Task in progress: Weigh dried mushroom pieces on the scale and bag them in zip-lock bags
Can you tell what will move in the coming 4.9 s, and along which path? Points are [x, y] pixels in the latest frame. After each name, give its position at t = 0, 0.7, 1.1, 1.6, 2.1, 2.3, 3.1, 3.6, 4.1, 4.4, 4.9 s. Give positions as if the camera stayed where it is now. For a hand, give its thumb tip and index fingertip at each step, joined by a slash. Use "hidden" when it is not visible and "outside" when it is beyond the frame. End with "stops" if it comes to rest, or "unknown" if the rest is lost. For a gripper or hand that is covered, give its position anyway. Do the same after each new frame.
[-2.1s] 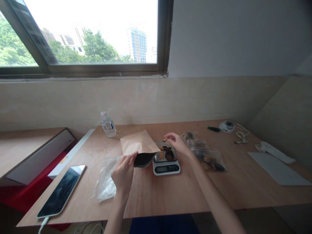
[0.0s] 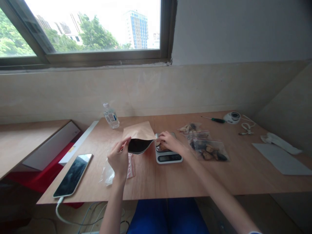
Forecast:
left hand: [128, 141]/[128, 138] [132, 146]/[132, 143] [133, 142]/[135, 141] [127, 162]/[124, 158] [129, 145]/[131, 143] [125, 146]/[128, 143] [128, 151]/[128, 146] [128, 152]/[129, 146] [128, 149]/[128, 145] [127, 147]/[128, 143] [127, 147]/[128, 143]
right hand: [163, 141]/[158, 144] [138, 152]/[134, 146] [144, 174]/[135, 173] [156, 183]/[146, 183] [140, 167]/[133, 158] [132, 158]/[127, 149] [130, 142]/[127, 138] unknown

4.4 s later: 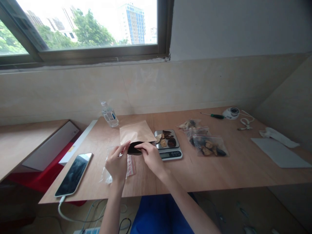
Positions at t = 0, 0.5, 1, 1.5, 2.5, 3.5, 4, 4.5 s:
left hand: [127, 145]/[128, 142] [127, 145]/[127, 141] [127, 142]/[127, 140] [132, 149]/[133, 144] [124, 159]/[123, 156] [126, 136]/[127, 134] [130, 143]/[131, 140] [130, 143]/[130, 141]
right hand: [143, 149]/[133, 148] [166, 148]/[163, 147] [168, 148]/[159, 146] [164, 153]/[157, 147] [180, 171]/[172, 167] [139, 153]/[135, 148] unknown

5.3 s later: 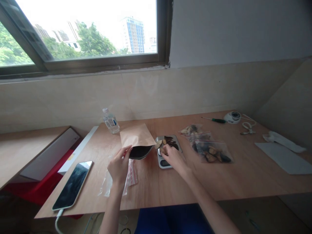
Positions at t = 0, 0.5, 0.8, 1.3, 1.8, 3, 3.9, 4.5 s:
clear zip-lock bag: hidden hidden hidden hidden hidden [118, 173] [147, 161] [157, 158]
small tan mushroom slice: [163, 150] [185, 160] hidden hidden hidden [199, 168] stops
left hand: [131, 149]/[131, 146] [127, 149]/[127, 146] [125, 153]/[125, 150] [124, 162]/[124, 156] [123, 167]/[124, 162] [125, 173]/[124, 175] [142, 161]/[140, 162] [150, 152]/[149, 154]
right hand: [163, 153]/[164, 151] [181, 163]/[180, 163] [192, 162]/[189, 161] [161, 145]/[158, 146] [163, 147]/[160, 145] [161, 189]/[155, 190] [170, 167]/[169, 167] [163, 148]/[168, 142]

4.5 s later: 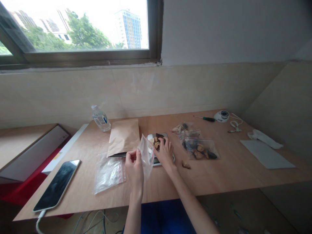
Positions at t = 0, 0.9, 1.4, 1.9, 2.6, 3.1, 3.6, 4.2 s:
clear zip-lock bag: [146, 156] [148, 162] [148, 161] [149, 162] [145, 164] [147, 164] [146, 164] [144, 163]
bunch of dark dried mushroom pieces: [162, 146] [160, 146] [163, 144] [150, 152] [142, 158] [145, 160] [144, 158] [143, 159]
tan dried mushroom pieces: [156, 144] hidden hidden hidden [160, 145] [165, 144] [154, 144] hidden
left hand: [139, 150]/[138, 152] [143, 153]/[142, 157] [144, 153]/[142, 158] [140, 152]/[141, 157] [135, 153]/[136, 157] [139, 153]/[139, 158] [136, 153]/[137, 157] [136, 153]/[135, 157]
right hand: [154, 146]/[159, 140] [158, 147]/[159, 144] [159, 143]/[160, 141] [150, 149]/[147, 147] [160, 147]/[158, 142] [163, 143]/[161, 142] [149, 145]/[147, 141] [156, 145]/[150, 144]

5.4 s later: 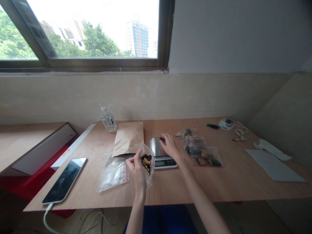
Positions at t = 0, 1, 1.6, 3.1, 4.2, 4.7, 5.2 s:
clear zip-lock bag: [146, 163] [147, 163] [162, 164] [164, 173] [163, 171] [159, 173] [159, 173]
bunch of dark dried mushroom pieces: [145, 163] [146, 159] [155, 165] [156, 173] [158, 173] [155, 177] [157, 174]
pale dried mushroom slices: [147, 162] [148, 162] [166, 171] [169, 180] hidden hidden hidden
dark brown mushroom slice: [162, 140] [146, 155] hidden hidden hidden hidden hidden
left hand: [138, 154]/[137, 157] [136, 155]/[136, 157] [146, 157]/[146, 155] [147, 163]/[149, 164] [149, 166]/[149, 166] stops
right hand: [161, 141]/[160, 135] [152, 166]/[152, 149] [177, 163]/[168, 161] [181, 166]/[177, 166] [177, 166]/[176, 156] [155, 164]/[155, 170] [161, 163]/[156, 169]

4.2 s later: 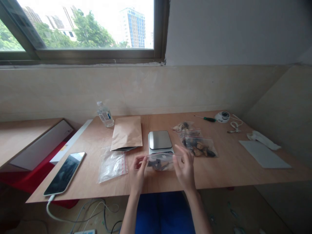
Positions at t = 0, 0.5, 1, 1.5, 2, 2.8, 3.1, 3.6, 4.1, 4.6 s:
clear zip-lock bag: [160, 162] [157, 164] [156, 164] [156, 163] [156, 164] [158, 164] [186, 150] [201, 143] stops
small tan mushroom slice: [185, 161] [185, 161] [185, 161] [185, 161] [185, 161] [185, 161] [185, 161] [185, 161] [178, 158] [180, 159]
bunch of dark dried mushroom pieces: [155, 164] [153, 167] [154, 165] [154, 164] [152, 166] [151, 168] [176, 153] hidden hidden hidden
pale dried mushroom slices: hidden hidden hidden hidden hidden [162, 167] [190, 154] hidden hidden hidden
left hand: [146, 158]/[146, 158] [148, 160]/[150, 159] [148, 160]/[148, 159] [147, 159]/[148, 158] [146, 159]/[147, 159] [143, 156]/[147, 159] [145, 153]/[150, 151] [121, 150]/[123, 140] [121, 137]/[124, 133] [122, 137]/[123, 134]
right hand: [173, 157]/[172, 148] [153, 156]/[152, 161] [158, 155]/[153, 160] [160, 154]/[155, 159] [159, 156]/[157, 160] [171, 157]/[168, 159] [197, 140]/[193, 142] [192, 160]/[189, 155] [176, 147]/[172, 148] [179, 159]/[176, 159]

